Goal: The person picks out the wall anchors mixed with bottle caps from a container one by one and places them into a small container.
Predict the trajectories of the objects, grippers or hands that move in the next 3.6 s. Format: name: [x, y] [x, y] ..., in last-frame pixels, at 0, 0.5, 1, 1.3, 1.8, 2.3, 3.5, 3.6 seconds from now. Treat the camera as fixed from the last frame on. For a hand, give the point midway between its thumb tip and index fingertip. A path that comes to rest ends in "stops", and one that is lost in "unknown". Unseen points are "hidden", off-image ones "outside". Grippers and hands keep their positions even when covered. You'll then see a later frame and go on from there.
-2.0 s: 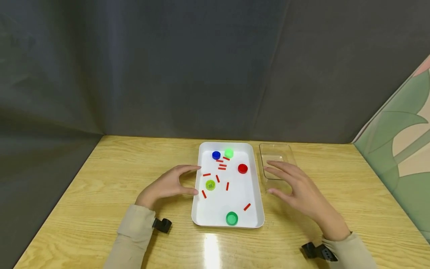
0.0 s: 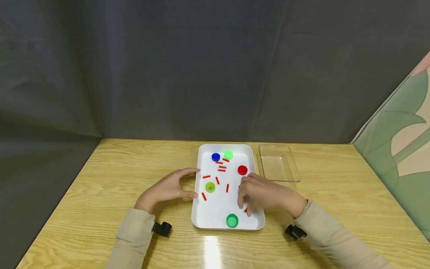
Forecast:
red wall anchor: [246, 210] [246, 210] [246, 206] [244, 204] [243, 200] [244, 192] [258, 162] [259, 159]
right hand: [248, 212] [250, 214] [248, 212] [247, 210] [246, 205] [248, 196] [263, 164] [264, 161]

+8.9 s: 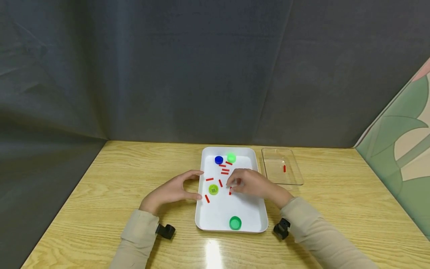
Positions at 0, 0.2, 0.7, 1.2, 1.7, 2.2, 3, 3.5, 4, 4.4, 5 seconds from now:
red wall anchor: [230, 192] [230, 192] [230, 191] [230, 192] [229, 188] [232, 183] [248, 173] [256, 168] [263, 165] [269, 163] [270, 167]
right hand: [234, 189] [234, 191] [235, 193] [235, 194] [234, 190] [238, 185] [253, 176] [263, 171] [270, 167] [274, 165] [277, 169]

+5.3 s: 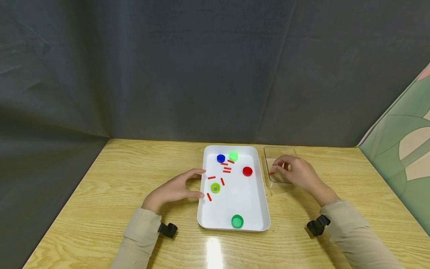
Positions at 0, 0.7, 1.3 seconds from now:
right hand: [279, 168] [274, 165] [262, 166]

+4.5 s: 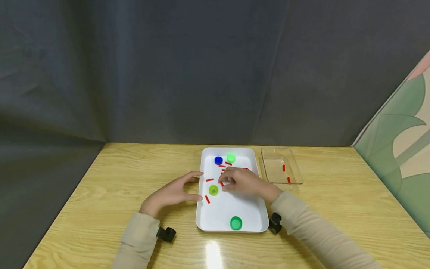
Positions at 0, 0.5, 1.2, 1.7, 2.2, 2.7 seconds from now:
red wall anchor: [222, 184] [225, 184] [233, 179] [240, 175] [248, 171] [259, 167]
right hand: [226, 187] [230, 186] [237, 181] [244, 177] [254, 173] [263, 170]

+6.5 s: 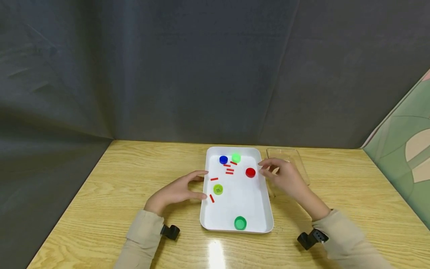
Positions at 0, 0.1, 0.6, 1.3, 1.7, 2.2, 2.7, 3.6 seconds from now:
right hand: [265, 170] [262, 171] [248, 178] [228, 191] [222, 197] [217, 200] stops

